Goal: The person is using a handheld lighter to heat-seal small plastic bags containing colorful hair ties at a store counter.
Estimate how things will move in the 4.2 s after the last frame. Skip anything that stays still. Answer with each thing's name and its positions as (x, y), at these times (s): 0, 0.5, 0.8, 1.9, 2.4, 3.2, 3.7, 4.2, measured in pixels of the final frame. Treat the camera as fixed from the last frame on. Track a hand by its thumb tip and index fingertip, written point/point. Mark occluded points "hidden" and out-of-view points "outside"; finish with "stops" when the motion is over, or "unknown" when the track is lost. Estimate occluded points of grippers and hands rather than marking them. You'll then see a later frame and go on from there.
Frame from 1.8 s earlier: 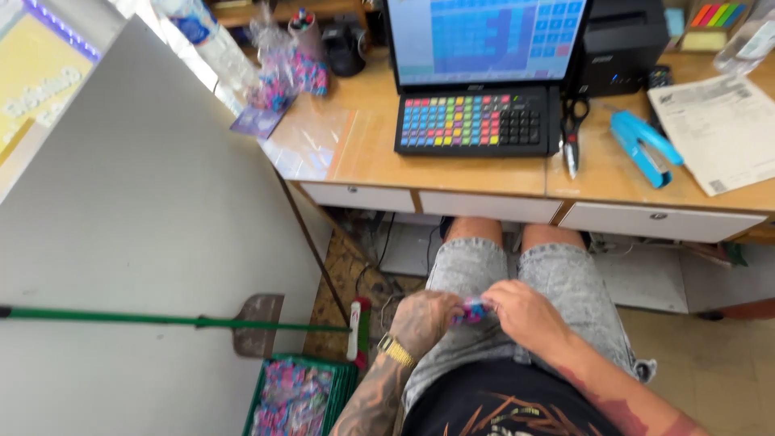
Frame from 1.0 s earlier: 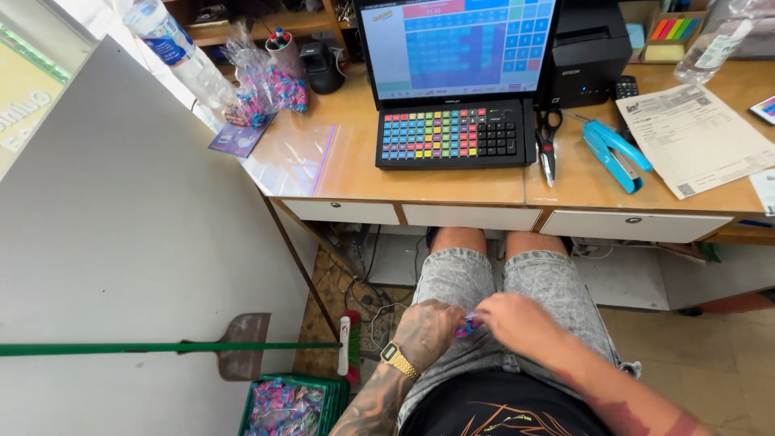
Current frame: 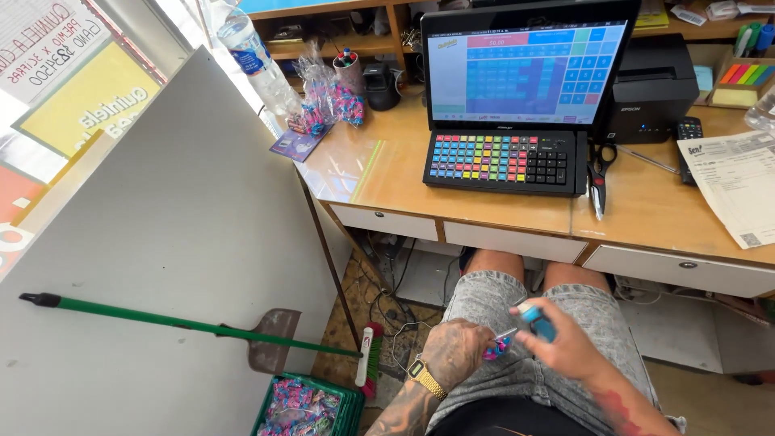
blue stapler: (538, 322) (524, 336) (534, 326) (527, 337) (525, 334) (494, 323) (480, 334) (482, 341)
clear bag of pink and blue items: (498, 348) (494, 348) (495, 346) (495, 347) (492, 347) (477, 347) (473, 350) (459, 355)
left hand: (495, 343)/(479, 353) (493, 340)/(485, 343) (492, 338)/(489, 343) (495, 339)/(489, 342) (487, 337)/(488, 337) (455, 331)/(455, 328) stops
right hand: (520, 337)/(517, 313) (519, 347)/(511, 323) (555, 335)/(534, 307) (558, 337)/(528, 311) (505, 337)/(507, 322) (518, 337)/(507, 305) (504, 343)/(490, 312) (510, 338)/(493, 317)

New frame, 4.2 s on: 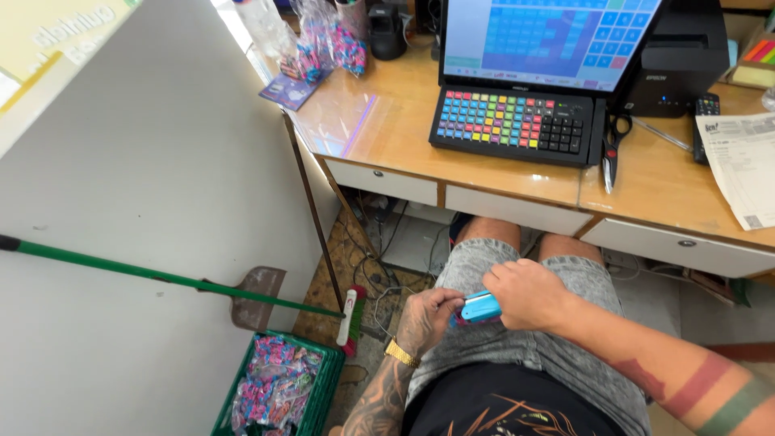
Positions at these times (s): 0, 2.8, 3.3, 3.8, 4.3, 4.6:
blue stapler: (482, 306) hidden (683, 168) stops
clear bag of pink and blue items: hidden (346, 49) (423, 219) (469, 283) (471, 298) (467, 302)
left hand: (461, 298)/(461, 294) (339, 17)/(336, 17) (409, 169)/(400, 161) (438, 272)/(439, 272) (448, 285)/(445, 281) (442, 286)/(442, 283)

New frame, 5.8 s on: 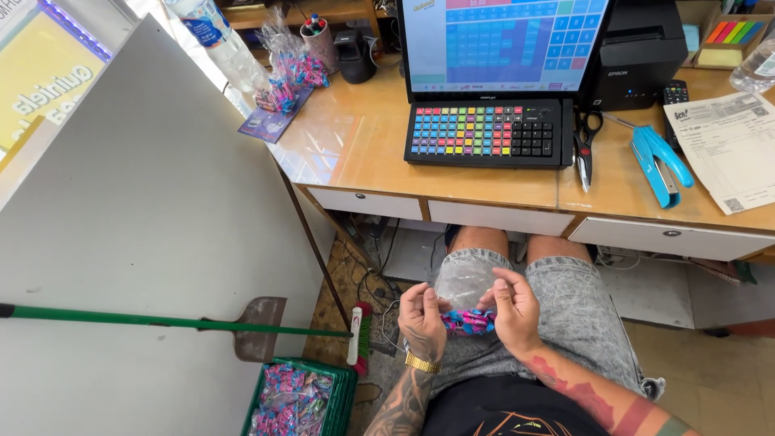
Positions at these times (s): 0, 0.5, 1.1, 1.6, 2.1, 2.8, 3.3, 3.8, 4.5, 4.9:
blue stapler: (660, 163) (660, 163) (660, 163) (660, 163) (660, 163) (660, 163) (660, 163) (660, 163) (596, 246) (505, 316)
clear bag of pink and blue items: (467, 315) (468, 319) (466, 317) (468, 319) (472, 331) (481, 331) (490, 329) (493, 337) (485, 332) (484, 332)
left hand: (427, 293)/(427, 287) (447, 304)/(447, 298) (445, 316)/(442, 301) (439, 316)/(435, 317) (437, 311)/(428, 303) (470, 341)/(469, 322) (494, 338)/(486, 315) (441, 343)/(461, 342) (491, 322)/(469, 341) (485, 322)/(477, 333)
right hand: (500, 283)/(492, 272) (499, 291)/(508, 287) (499, 314)/(494, 290) (504, 314)/(498, 309) (507, 307)/(501, 302) (498, 325)/(491, 317) (504, 326)/(495, 328) (561, 251)/(568, 250) (569, 261)/(567, 245) (501, 327)/(490, 301)

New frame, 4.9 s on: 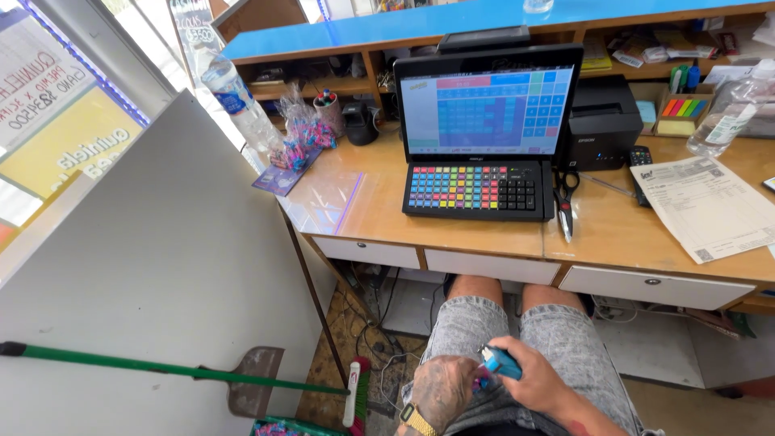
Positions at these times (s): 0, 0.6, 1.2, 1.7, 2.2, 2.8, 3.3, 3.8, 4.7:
blue stapler: (501, 362) (517, 351) (509, 364) (511, 369) (507, 362) (489, 356) (464, 363) (461, 370) (507, 358)
clear bag of pink and blue items: (482, 379) (480, 377) (479, 378) (480, 380) (481, 380) (466, 380) (461, 384) (462, 386) (467, 378)
left hand: (482, 368)/(475, 380) (476, 364)/(474, 369) (480, 364)/(476, 368) (482, 367)/(477, 373) (478, 367)/(475, 368) (441, 370)/(441, 366) (445, 367)/(443, 363) (441, 368)/(442, 362) (453, 370)/(448, 366)
right hand: (498, 375)/(487, 348) (526, 358)/(512, 332) (537, 370)/(520, 343) (545, 368)/(522, 349) (496, 374)/(492, 344) (497, 370)/(487, 346) (492, 374)/(474, 340) (488, 374)/(470, 346) (497, 367)/(495, 341)

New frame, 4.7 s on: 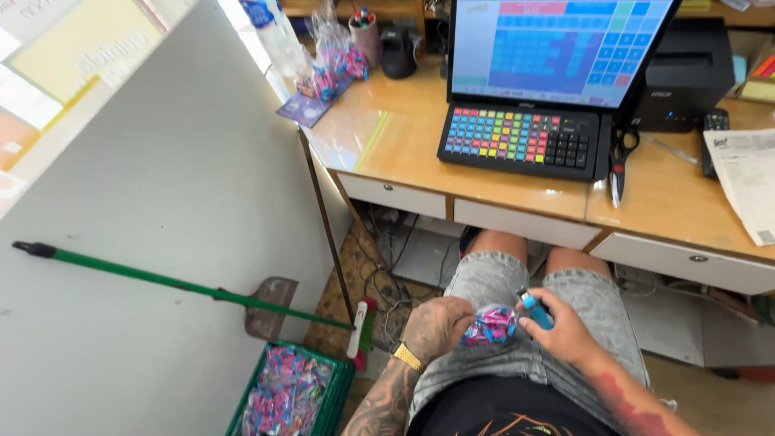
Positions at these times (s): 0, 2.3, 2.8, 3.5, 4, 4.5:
blue stapler: (535, 311) hidden hidden (698, 173) stops
clear bag of pink and blue items: (321, 82) (325, 51) (417, 128) (507, 298) (503, 285) (514, 314)
left hand: (476, 316)/(472, 312) (323, 67)/(315, 65) (405, 132)/(414, 133) (504, 307)/(481, 269) (464, 277)/(477, 268) (493, 307)/(488, 301)

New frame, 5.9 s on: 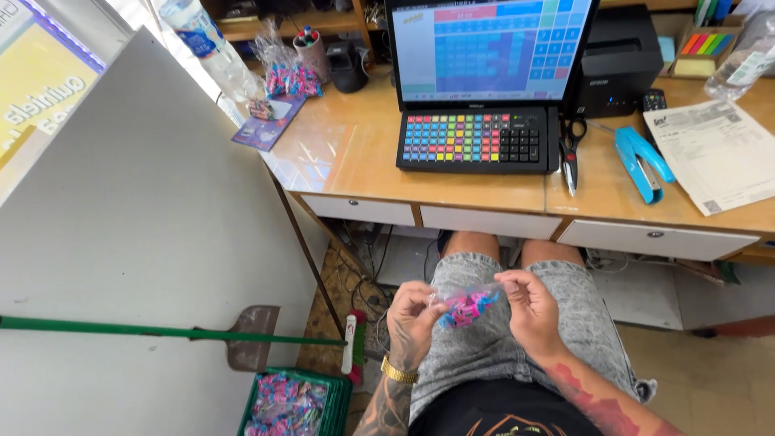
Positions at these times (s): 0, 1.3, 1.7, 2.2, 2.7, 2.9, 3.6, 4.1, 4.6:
clear bag of pink and blue items: (467, 306) (495, 304) (473, 308) (464, 314) (459, 319) (457, 315) (463, 317) (455, 316) (455, 314)
left hand: (447, 303)/(435, 305) (450, 301)/(428, 268) (453, 287)/(460, 293) (432, 291)/(445, 294) (422, 302)/(433, 305) (420, 299)/(427, 297) (442, 306)/(441, 304) (434, 312)/(435, 296) (432, 318)/(428, 299)
right hand: (510, 282)/(500, 280) (511, 279)/(506, 278) (488, 322)/(487, 287) (504, 328)/(497, 290) (480, 309)/(479, 281) (471, 297)/(466, 293) (480, 290)/(500, 286) (478, 312)/(472, 288) (483, 317)/(482, 288)

